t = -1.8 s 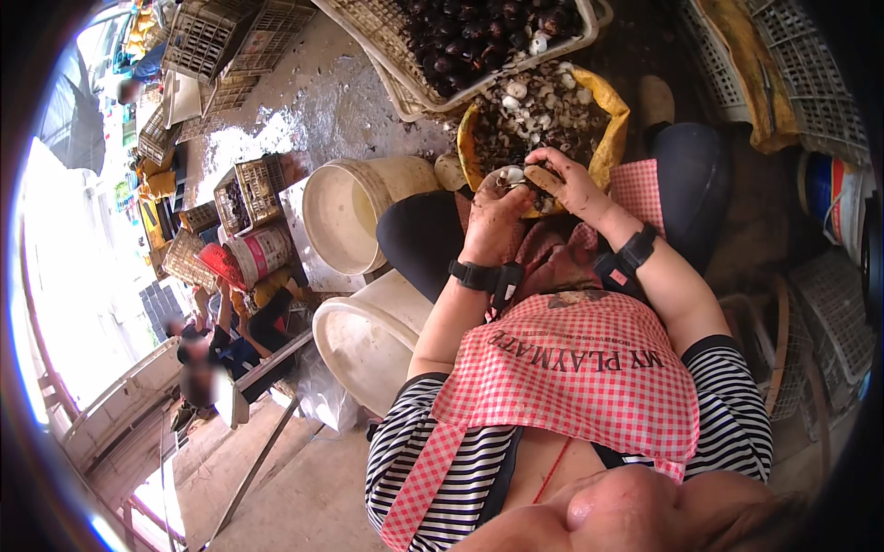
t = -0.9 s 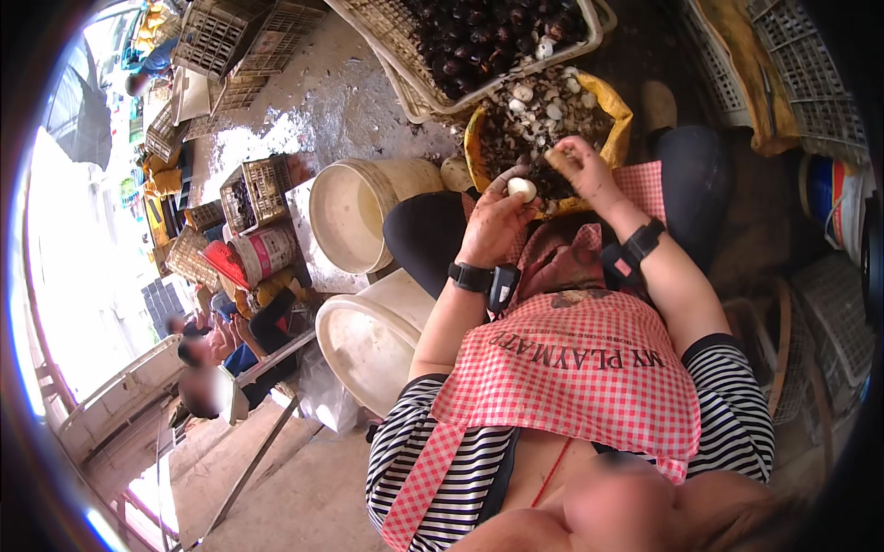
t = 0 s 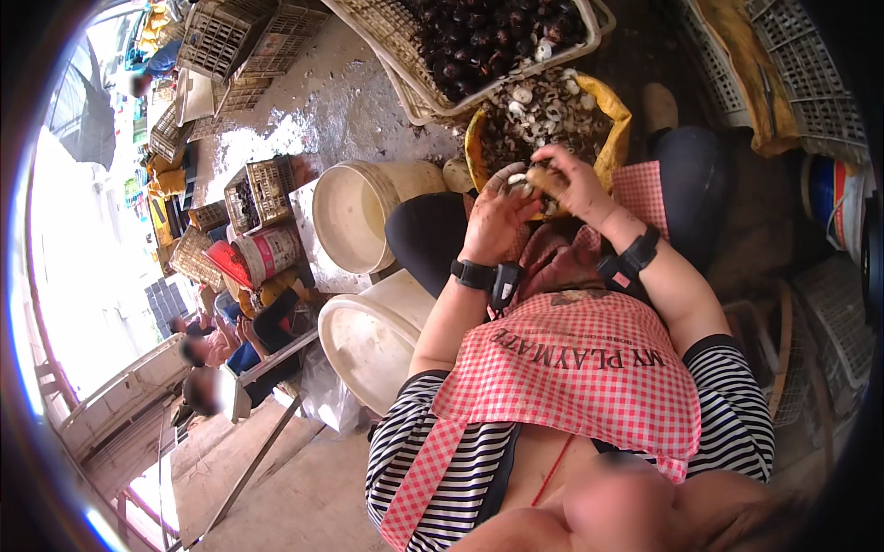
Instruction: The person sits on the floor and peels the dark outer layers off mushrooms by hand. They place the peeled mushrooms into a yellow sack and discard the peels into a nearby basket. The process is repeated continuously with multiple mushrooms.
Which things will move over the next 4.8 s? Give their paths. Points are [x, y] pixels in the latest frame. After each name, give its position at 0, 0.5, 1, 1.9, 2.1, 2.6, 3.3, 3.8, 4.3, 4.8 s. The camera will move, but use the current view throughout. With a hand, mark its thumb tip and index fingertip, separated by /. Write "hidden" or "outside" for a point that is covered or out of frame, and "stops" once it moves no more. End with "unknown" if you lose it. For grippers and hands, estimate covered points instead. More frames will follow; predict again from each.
small peeling knife: [543, 175] [566, 156] [557, 161] [569, 153] [545, 179] [562, 160] [551, 171] [562, 164] [542, 187] [548, 182]
water chestnut: [519, 182] [525, 192] [534, 200] [521, 187] [522, 186] [530, 196] stops
left hand: [517, 189]/[522, 169] [518, 191]/[524, 170] [536, 199]/[539, 185] [515, 189]/[526, 177] [505, 186]/[519, 167] [523, 192]/[533, 177] [512, 192]/[523, 179] [527, 195]/[533, 181] stops
right hand: [537, 170]/[544, 157] [550, 156]/[557, 145] [542, 167]/[551, 149] [549, 151]/[551, 154] [535, 179]/[534, 171] [552, 156]/[561, 151] [541, 171]/[544, 162] [550, 161]/[560, 152] [532, 192]/[538, 174] [536, 183]/[542, 167]

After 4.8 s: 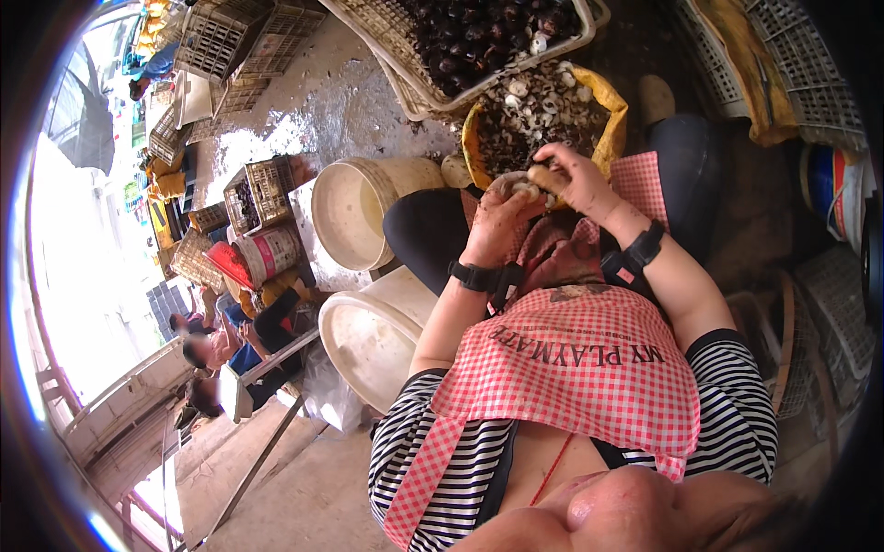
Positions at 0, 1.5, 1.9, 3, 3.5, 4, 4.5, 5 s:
small peeling knife: [544, 174] [567, 151] [543, 163] [545, 160] [558, 153] [559, 153] [537, 178] [536, 184]
water chestnut: hidden [465, 77] [519, 171] [518, 185] [516, 186] [508, 187] [515, 183] [520, 178]
left hand: [526, 190]/[529, 175] [469, 82]/[465, 68] [529, 185]/[524, 157] [530, 198]/[521, 178] [530, 202]/[518, 180] [522, 200]/[509, 181] [524, 191]/[527, 182] [529, 192]/[523, 166]
right hand: [532, 175]/[539, 159] [556, 142]/[555, 149] [536, 161]/[541, 148] [536, 159]/[547, 147] [546, 150]/[559, 140] [544, 145]/[557, 139] [528, 176]/[519, 175] [527, 183]/[521, 180]

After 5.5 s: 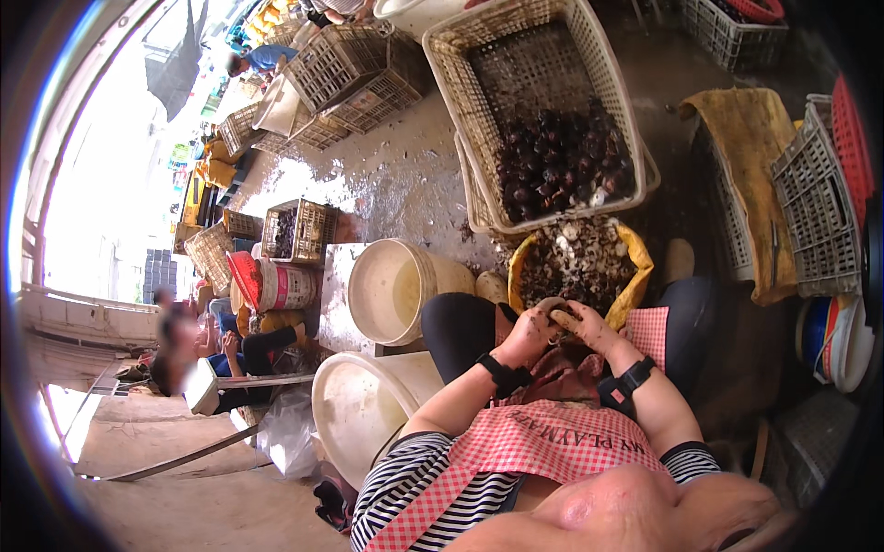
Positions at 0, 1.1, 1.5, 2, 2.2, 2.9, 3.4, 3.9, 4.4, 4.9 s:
small peeling knife: [561, 316] [565, 317] [566, 318] [574, 307] [585, 291] [571, 300] [560, 310] [570, 302] [568, 305] [584, 297]
water chestnut: hidden hidden hidden hidden [566, 294] [546, 309] [540, 314] [552, 317] [545, 313] [546, 312]
left hand: [561, 325]/[563, 301] [561, 326]/[567, 302] [553, 326]/[562, 306] [566, 321]/[572, 286] [568, 304]/[565, 283] [559, 319]/[557, 302] [555, 320]/[555, 303] [561, 326]/[559, 306] [555, 324]/[555, 310] [554, 325]/[548, 307]
right hand: [554, 315]/[548, 309] [557, 318]/[564, 319] [556, 311]/[558, 322] [565, 299]/[562, 313] [584, 282]/[576, 298] [559, 301]/[572, 266] [547, 315]/[560, 273] [559, 303]/[575, 268] [559, 307]/[565, 297] [574, 293]/[588, 273]

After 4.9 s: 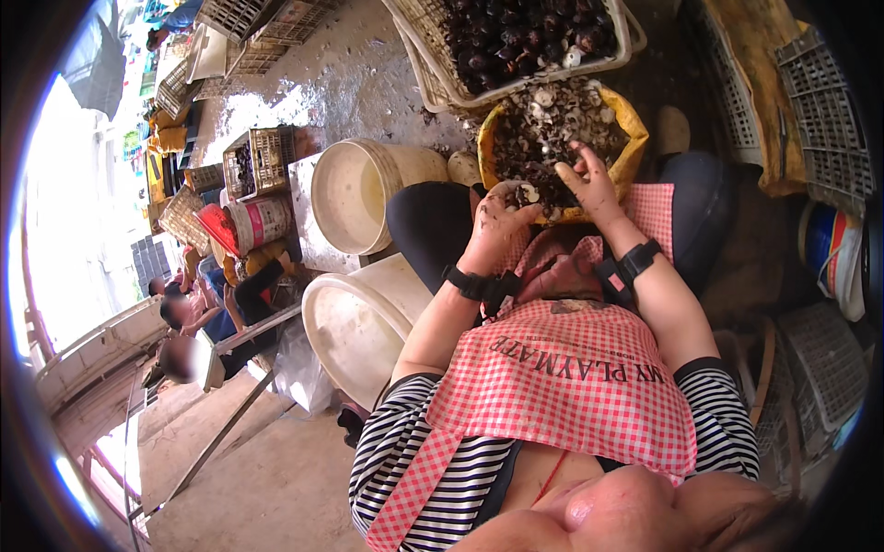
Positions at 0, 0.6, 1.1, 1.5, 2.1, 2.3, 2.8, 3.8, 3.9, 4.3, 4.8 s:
small peeling knife: [569, 172] [540, 189] [567, 171] [568, 175] [572, 169] [551, 187] [573, 170] [562, 181] [572, 177] stops
left hand: [538, 209]/[529, 187] [536, 206]/[528, 185] [518, 198]/[519, 177] [526, 197]/[532, 183] [524, 195]/[528, 175] [525, 197]/[532, 177] [524, 192]/[528, 175] [538, 205]/[542, 188] [533, 203]/[538, 191] [523, 197]/[529, 179] [531, 205]/[533, 185]
right hand: [557, 169]/[571, 144] [530, 191]/[544, 141] [550, 172]/[567, 134] [551, 171]/[572, 127] [558, 166]/[569, 162] [539, 191]/[549, 170] [560, 166]/[566, 157] [551, 184]/[567, 164] [557, 179]/[572, 165] [556, 175]/[566, 162] [561, 171]/[564, 165]

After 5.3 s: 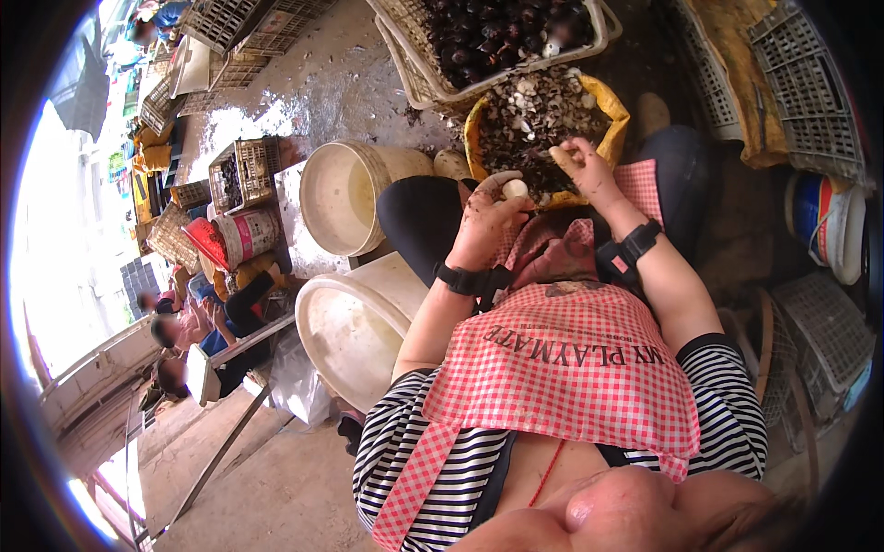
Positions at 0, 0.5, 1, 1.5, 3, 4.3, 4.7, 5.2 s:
small peeling knife: [564, 157] [542, 172] [533, 177] [546, 164] [538, 173] [550, 161] [529, 176] [546, 167]
water chestnut: [514, 189] [519, 192] [518, 192] [508, 185] hidden [510, 216] [468, 214] [420, 213]
water chestnut: hidden hidden hidden [495, 217] [520, 191] [518, 192] stops
left hand: [522, 198]/[519, 176] [525, 205]/[526, 189] [525, 208]/[529, 197] [496, 185]/[509, 172] [515, 193]/[519, 182] [518, 197]/[522, 187] [523, 195]/[526, 184] [520, 193]/[519, 177]
right hand: [549, 154]/[560, 150] [533, 174]/[537, 155] [525, 181]/[527, 161] [534, 163]/[534, 154] [527, 175]/[533, 154] [538, 160]/[545, 149] [522, 181]/[525, 157] [534, 166]/[543, 155]

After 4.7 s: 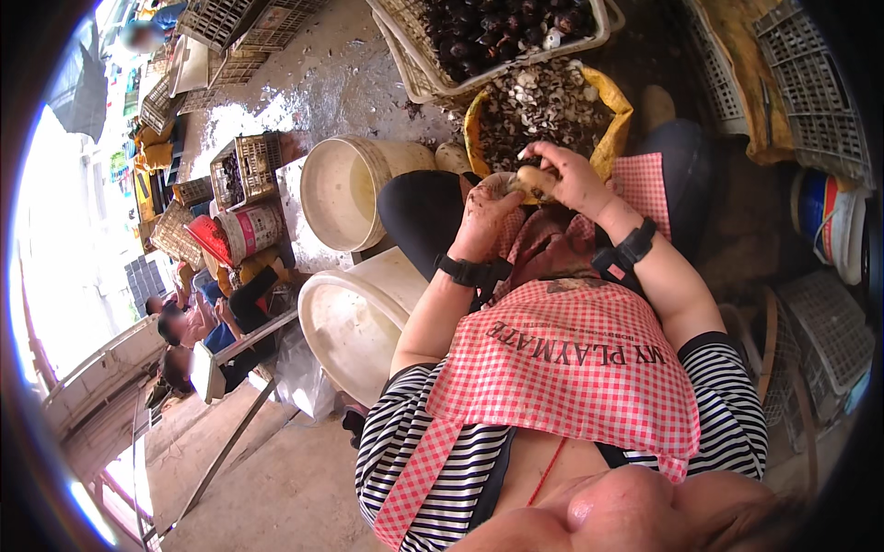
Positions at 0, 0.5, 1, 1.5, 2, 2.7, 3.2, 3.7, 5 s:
small peeling knife: [532, 171] [549, 162] [566, 149] [562, 153] [564, 158] [566, 148] [536, 170] [545, 154] [559, 153]
water chestnut: [470, 210] [421, 209] [377, 209] hidden hidden hidden hidden hidden hidden
water chestnut: [517, 185] [514, 184] [372, 186] hidden hidden hidden hidden hidden hidden
left hand: [525, 190]/[529, 179] [523, 188]/[522, 172] [362, 186]/[365, 171] [342, 233]/[333, 223] [460, 65]/[463, 48] [537, 184]/[536, 163] [538, 184]/[531, 164] [525, 180]/[527, 178] [533, 171]/[534, 155]
right hand: [524, 176]/[528, 151] [536, 160]/[546, 149] [554, 140]/[559, 150] [550, 148]/[551, 154] [555, 157]/[557, 155] [553, 146]/[570, 141] [527, 173]/[534, 157] [536, 150]/[533, 155] [549, 147]/[544, 149]

